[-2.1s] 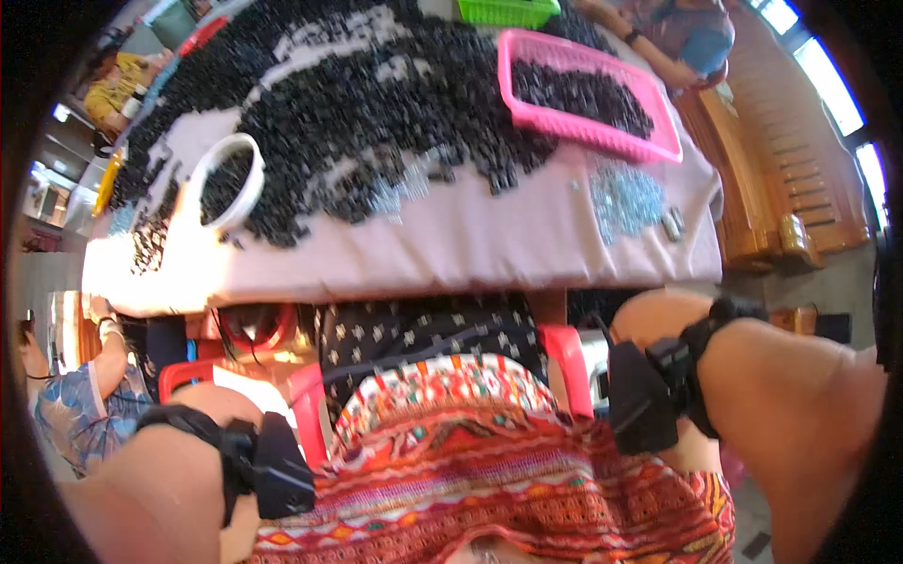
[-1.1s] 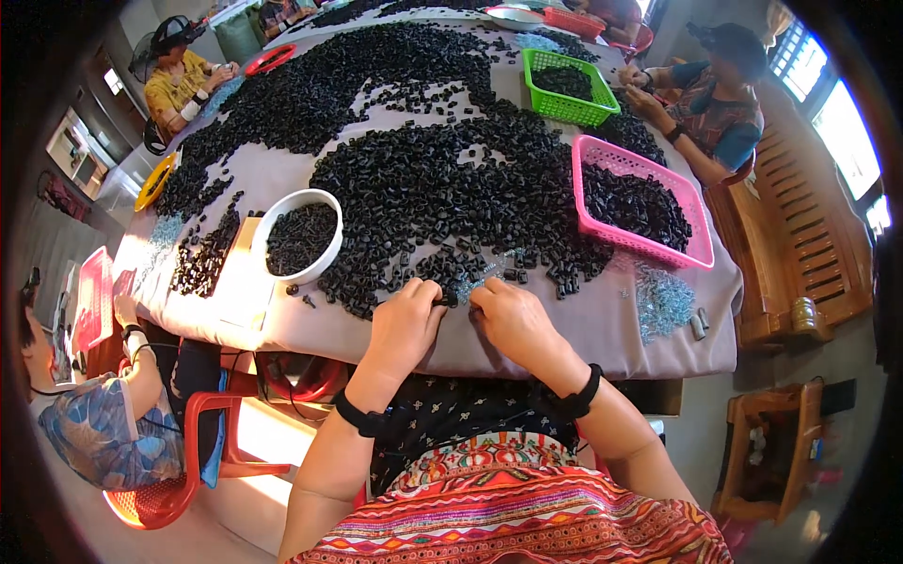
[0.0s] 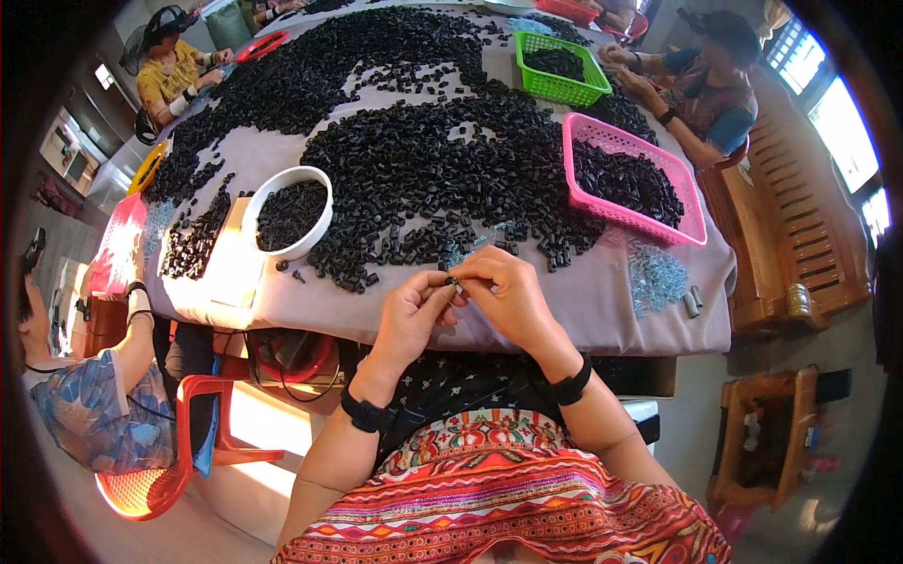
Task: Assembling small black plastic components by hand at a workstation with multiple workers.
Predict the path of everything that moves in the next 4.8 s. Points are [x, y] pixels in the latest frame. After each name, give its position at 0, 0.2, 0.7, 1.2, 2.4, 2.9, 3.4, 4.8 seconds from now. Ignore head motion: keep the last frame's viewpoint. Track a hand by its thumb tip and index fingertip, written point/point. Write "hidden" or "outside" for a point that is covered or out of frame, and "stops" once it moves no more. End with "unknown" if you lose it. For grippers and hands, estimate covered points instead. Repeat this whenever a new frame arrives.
small black plastic shell: [450, 282] [452, 284] [454, 284] [446, 276] [450, 279] [451, 279] [458, 282] [435, 270]
left hand: [451, 288]/[458, 281] [455, 290]/[460, 282] [457, 288]/[463, 281] [440, 277]/[444, 266] [450, 283]/[458, 279] [447, 281]/[452, 277] [452, 287]/[455, 283] [429, 275]/[436, 266]
right hand: [466, 279]/[459, 272] [469, 279]/[461, 272] [471, 282]/[462, 275] [468, 287]/[463, 278] [462, 280]/[459, 272] [488, 298]/[474, 273] unknown

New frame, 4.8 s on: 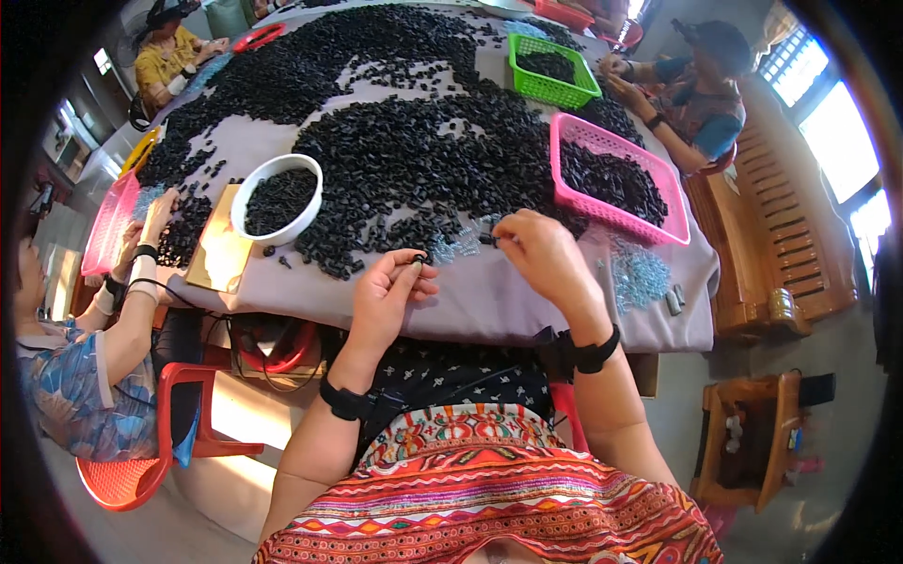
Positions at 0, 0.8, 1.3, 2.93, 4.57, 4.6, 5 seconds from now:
small black plastic shell: [420, 258] [381, 244] [377, 241] [416, 253] [415, 254] [416, 254] [402, 256]
left hand: [415, 263]/[422, 254] [380, 246]/[387, 245] [375, 245]/[383, 243] [415, 261]/[420, 252] [417, 262]/[425, 274] [418, 262]/[426, 274] [407, 260]/[421, 266]
right hand: [505, 233]/[500, 232] [428, 237]/[426, 232] [448, 226]/[444, 218] [424, 248]/[418, 240] [419, 272]/[421, 253] [419, 273]/[421, 254] [411, 274]/[404, 245]

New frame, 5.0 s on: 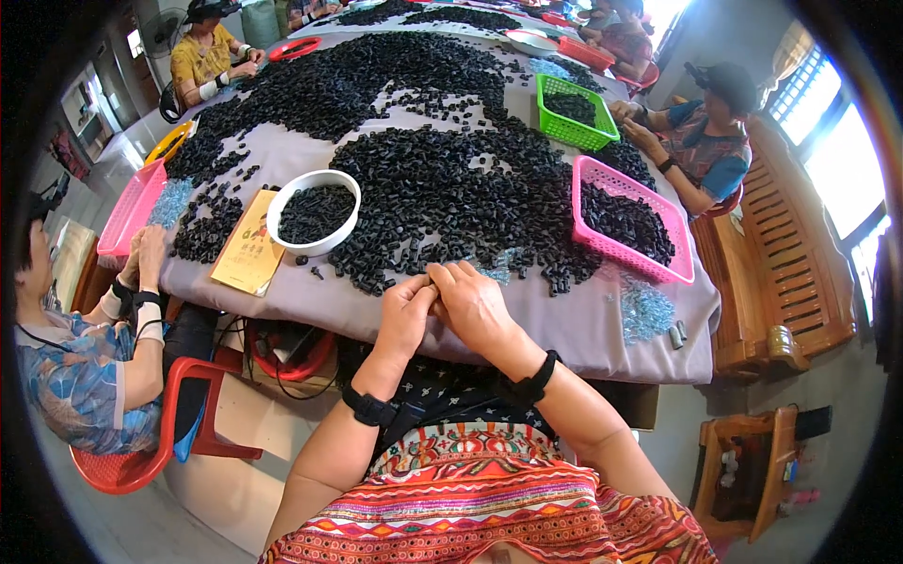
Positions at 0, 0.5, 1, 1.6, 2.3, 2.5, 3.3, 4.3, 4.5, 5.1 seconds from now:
small black plastic shell: hidden hidden [464, 291] [464, 291] [453, 297] [449, 291] [453, 296] [469, 310] stops
left hand: [435, 285]/[447, 292] [441, 282]/[451, 297] [441, 281]/[452, 291] [453, 303]/[454, 279] [446, 293]/[444, 289] [445, 292]/[448, 290] [453, 299]/[453, 291] [469, 317]/[467, 303] [468, 321]/[467, 309] [473, 323]/[474, 314]
right hand: [437, 299]/[434, 271] [443, 295]/[451, 283] [566, 232]/[582, 212] [515, 274]/[514, 267] [527, 290]/[528, 285] [520, 292]/[521, 288] [522, 287]/[518, 272] [486, 308]/[475, 283] [489, 312]/[475, 287] [479, 311]/[467, 293]

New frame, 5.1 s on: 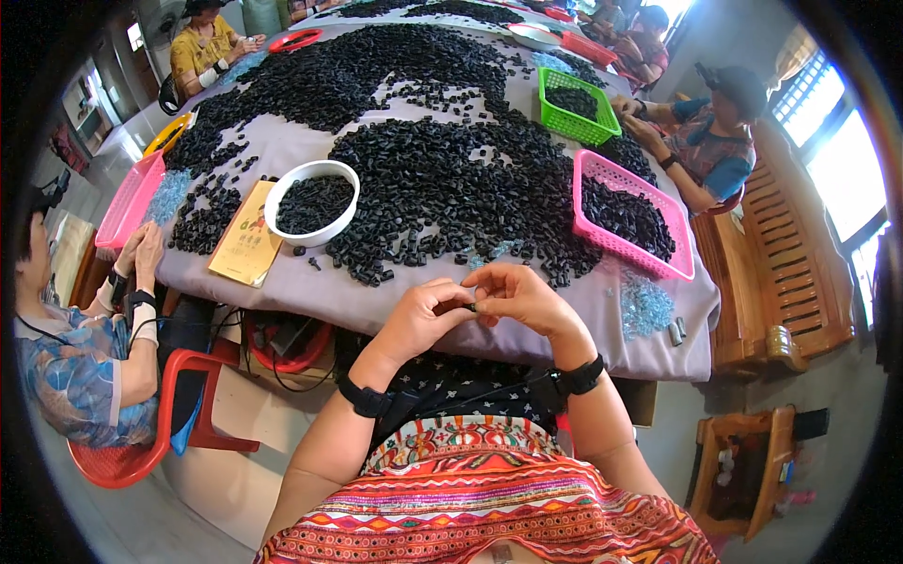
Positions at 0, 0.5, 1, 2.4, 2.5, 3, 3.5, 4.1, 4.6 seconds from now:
small black plastic shell: [470, 306] [392, 249] [399, 249] [407, 253] [410, 255] [413, 256] [429, 265] [423, 269] [424, 274]
left hand: [472, 315]/[473, 306] [400, 252]/[396, 249] [401, 253]/[395, 250] [410, 258]/[405, 252] [412, 260]/[407, 255] [415, 262]/[410, 256] [431, 271]/[428, 264] [426, 276]/[423, 271] [424, 281]/[422, 274]
right hand: [478, 303]/[466, 285] [421, 252]/[418, 245] [455, 241]/[450, 235] [451, 257]/[443, 242] [449, 251]/[440, 231] [471, 249]/[469, 244] [455, 245]/[449, 229] [478, 234]/[475, 226] [439, 237]/[439, 235]

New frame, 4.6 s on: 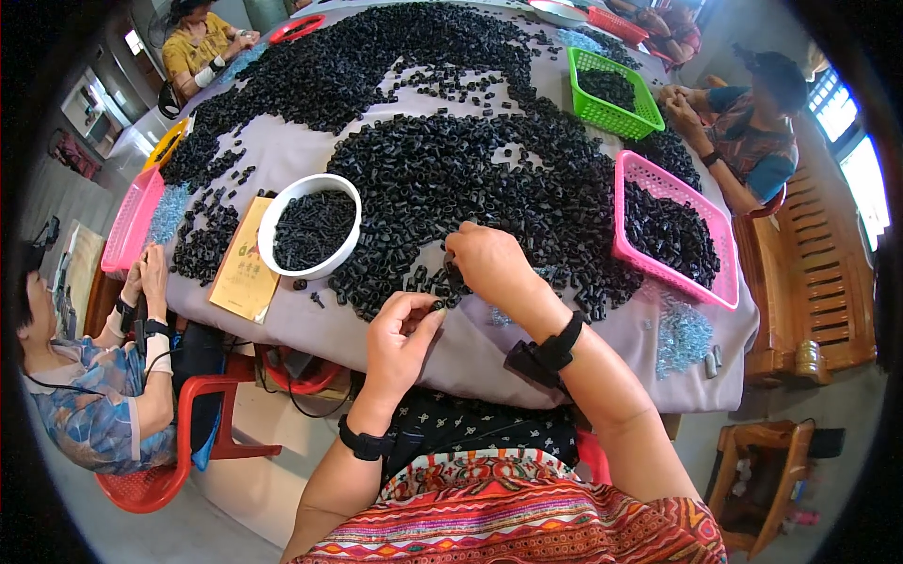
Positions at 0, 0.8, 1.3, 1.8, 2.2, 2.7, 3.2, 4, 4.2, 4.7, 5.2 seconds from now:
small black plastic shell: [439, 305] [436, 300] [441, 298] [462, 311] [468, 320] [474, 322] hidden hidden hidden hidden [468, 305]
left hand: [439, 314]/[436, 305] [440, 308]/[442, 299] [446, 306]/[449, 298] [459, 314]/[462, 306] [463, 320]/[469, 310] [471, 325]/[478, 316] [461, 311]/[469, 302] [454, 301]/[461, 308] [455, 300]/[463, 312] [460, 308]/[462, 322] [459, 302]/[466, 315]
right hand: [457, 257]/[457, 254] [446, 299]/[440, 291] [449, 303]/[447, 294] [471, 308]/[462, 288] [474, 311]/[463, 286] [476, 316]/[466, 292] [466, 326]/[452, 307] [454, 315]/[466, 304] [453, 313]/[467, 300] [460, 318]/[470, 309] [463, 313]/[476, 304]

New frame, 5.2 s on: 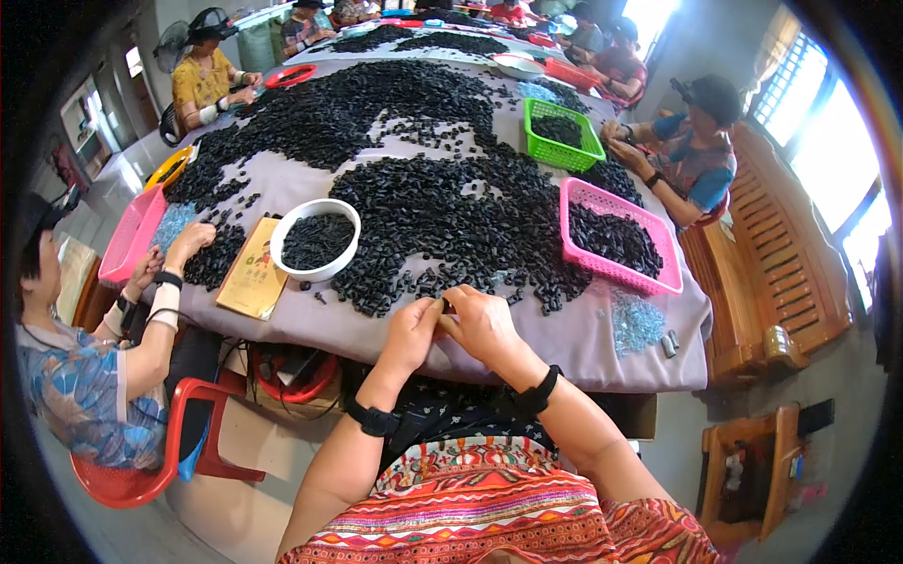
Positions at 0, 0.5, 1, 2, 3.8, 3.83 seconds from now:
left hand: [438, 302]/[444, 315] [432, 300]/[441, 307] [377, 278]/[382, 272] [398, 300]/[397, 285] [401, 294]/[400, 284] [401, 290]/[400, 279]
right hand: [442, 312]/[452, 303] [582, 222]/[601, 211] [493, 327]/[494, 322] [446, 272]/[441, 268] stops

